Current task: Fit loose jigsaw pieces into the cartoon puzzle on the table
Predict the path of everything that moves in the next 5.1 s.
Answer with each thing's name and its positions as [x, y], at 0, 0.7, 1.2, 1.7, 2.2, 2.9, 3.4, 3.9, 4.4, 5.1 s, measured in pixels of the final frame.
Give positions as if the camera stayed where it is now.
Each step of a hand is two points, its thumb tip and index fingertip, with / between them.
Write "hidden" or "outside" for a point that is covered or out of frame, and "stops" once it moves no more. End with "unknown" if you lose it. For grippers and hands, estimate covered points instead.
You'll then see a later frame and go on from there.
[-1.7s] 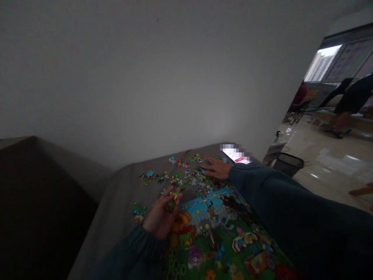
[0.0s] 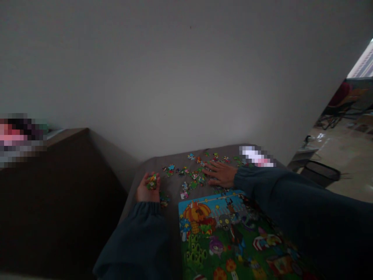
handful of jigsaw pieces: [152, 182] [157, 182] [158, 183] [160, 182] [159, 183] [164, 183] [188, 190] [177, 188] [173, 188] [173, 184]
left hand: [148, 175]/[148, 172] [151, 172]/[154, 171] [158, 178]/[156, 172] [161, 179]/[157, 172] [161, 179]/[157, 172] [166, 178]/[166, 171] [188, 184]/[190, 176] [180, 179]/[180, 172] [175, 180]/[177, 174] [177, 181]/[178, 176]
right hand: [208, 184]/[202, 171] [204, 187]/[200, 171] [218, 190]/[213, 174] [222, 181]/[216, 167] [214, 181]/[210, 167] [195, 189]/[191, 182] [195, 187]/[193, 178] [228, 165]/[224, 163] [240, 170]/[232, 168] [237, 180]/[231, 169]

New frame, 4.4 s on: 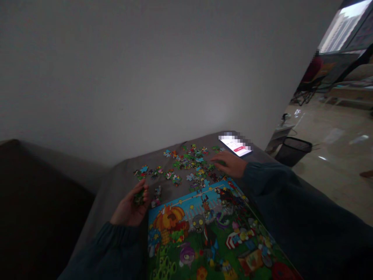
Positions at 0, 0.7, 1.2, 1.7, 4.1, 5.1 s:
handful of jigsaw pieces: [139, 198] [138, 195] [138, 195] [140, 195] [148, 197] [137, 196]
left hand: [142, 188]/[144, 182] [144, 190]/[143, 185] [144, 190]/[143, 184] [146, 190]/[144, 184] [151, 193]/[153, 184] [142, 190]/[143, 180]
right hand: [215, 164]/[208, 162] [214, 174]/[208, 162] [212, 171]/[207, 159] [205, 174]/[198, 161] [227, 177]/[226, 175] [207, 185]/[202, 174]

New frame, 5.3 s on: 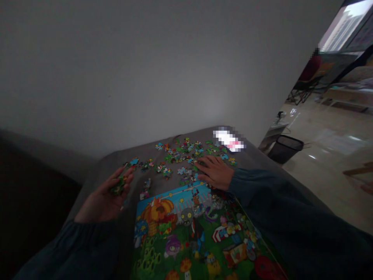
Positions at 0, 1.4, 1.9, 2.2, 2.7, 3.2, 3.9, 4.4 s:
handful of jigsaw pieces: [118, 187] [129, 185] [174, 213] [170, 207] [168, 209] [171, 207] [177, 212] [170, 204]
green jigsaw piece: hidden hidden hidden hidden [181, 203] [183, 196] [187, 190] [192, 185]
left hand: [121, 182]/[123, 170] [131, 182]/[132, 175] [186, 211]/[186, 206] [176, 208]/[177, 190] [182, 208]/[185, 201] [179, 201]/[180, 192] [178, 215]/[180, 208] [174, 199]/[172, 208]
right hand: [198, 177]/[194, 165] [197, 182]/[190, 179] [182, 220]/[178, 210] [185, 200]/[181, 201] [182, 206]/[180, 204] [183, 197]/[183, 200] [186, 189]/[186, 189] [191, 192]/[182, 181]

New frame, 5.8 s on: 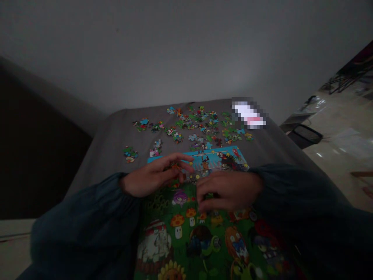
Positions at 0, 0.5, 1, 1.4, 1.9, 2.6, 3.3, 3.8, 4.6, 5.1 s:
green jigsaw piece: [198, 204] [189, 203] [192, 200] [190, 201] hidden hidden hidden hidden hidden hidden
left hand: [185, 170]/[194, 162] [185, 167]/[192, 156] [182, 168]/[190, 153] [182, 168]/[190, 154] [186, 196]/[192, 176] [185, 194]/[191, 167] [185, 186]/[188, 170] unknown
right hand: [199, 211]/[203, 212] [188, 221]/[186, 200] [186, 221]/[187, 193] [186, 219]/[186, 198] [203, 194]/[195, 199] [194, 228]/[200, 223] outside [290, 255]/[273, 226] [251, 210]/[242, 201] [245, 205]/[241, 193]

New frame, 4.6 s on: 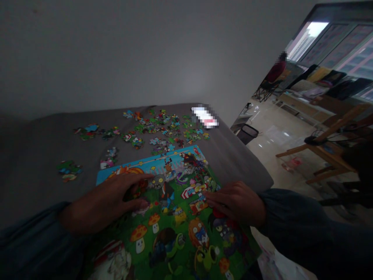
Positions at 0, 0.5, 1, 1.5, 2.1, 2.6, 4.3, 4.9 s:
left hand: [147, 198]/[155, 178] [147, 200]/[154, 177] [147, 201]/[153, 177] [147, 201]/[153, 178] [147, 200]/[153, 178] [146, 201]/[153, 178] [134, 182]/[146, 166] [139, 183]/[152, 172]
right hand: [210, 202]/[204, 196] [206, 199]/[203, 189] [203, 195]/[203, 186] [202, 202]/[203, 192] [196, 197]/[192, 186] [197, 179]/[193, 170] [201, 175]/[201, 164] [205, 176]/[203, 166]

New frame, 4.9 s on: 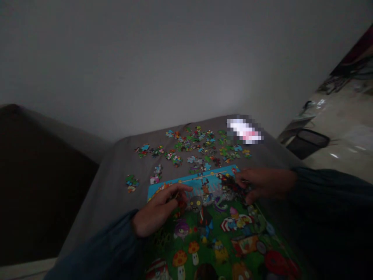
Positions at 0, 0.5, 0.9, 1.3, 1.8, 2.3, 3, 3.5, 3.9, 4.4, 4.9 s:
handful of jigsaw pieces: [177, 197] [179, 195] [179, 194] [177, 192] [176, 189] [169, 191] [185, 212] [170, 198] [153, 214] [150, 217] [158, 217]
orange and green jigsaw piece: hidden hidden hidden hidden hidden hidden [192, 210] [195, 249] stops
left hand: [182, 202]/[192, 191] [183, 200]/[193, 190] [185, 194]/[192, 191] [182, 196]/[190, 187] [178, 196]/[186, 180] [170, 186]/[180, 170] [199, 222]/[201, 180] [178, 188]/[185, 174] [166, 228]/[166, 215] [159, 237]/[160, 225] [167, 238]/[165, 227]
right hand: [251, 204]/[248, 190] [251, 202]/[250, 192] [250, 203]/[253, 191] [256, 199]/[256, 195] [254, 200]/[257, 194] [259, 197]/[265, 188] [193, 209]/[195, 208] [198, 255]/[200, 256] [206, 259]/[205, 254] [214, 265]/[207, 255] [206, 265]/[206, 257]

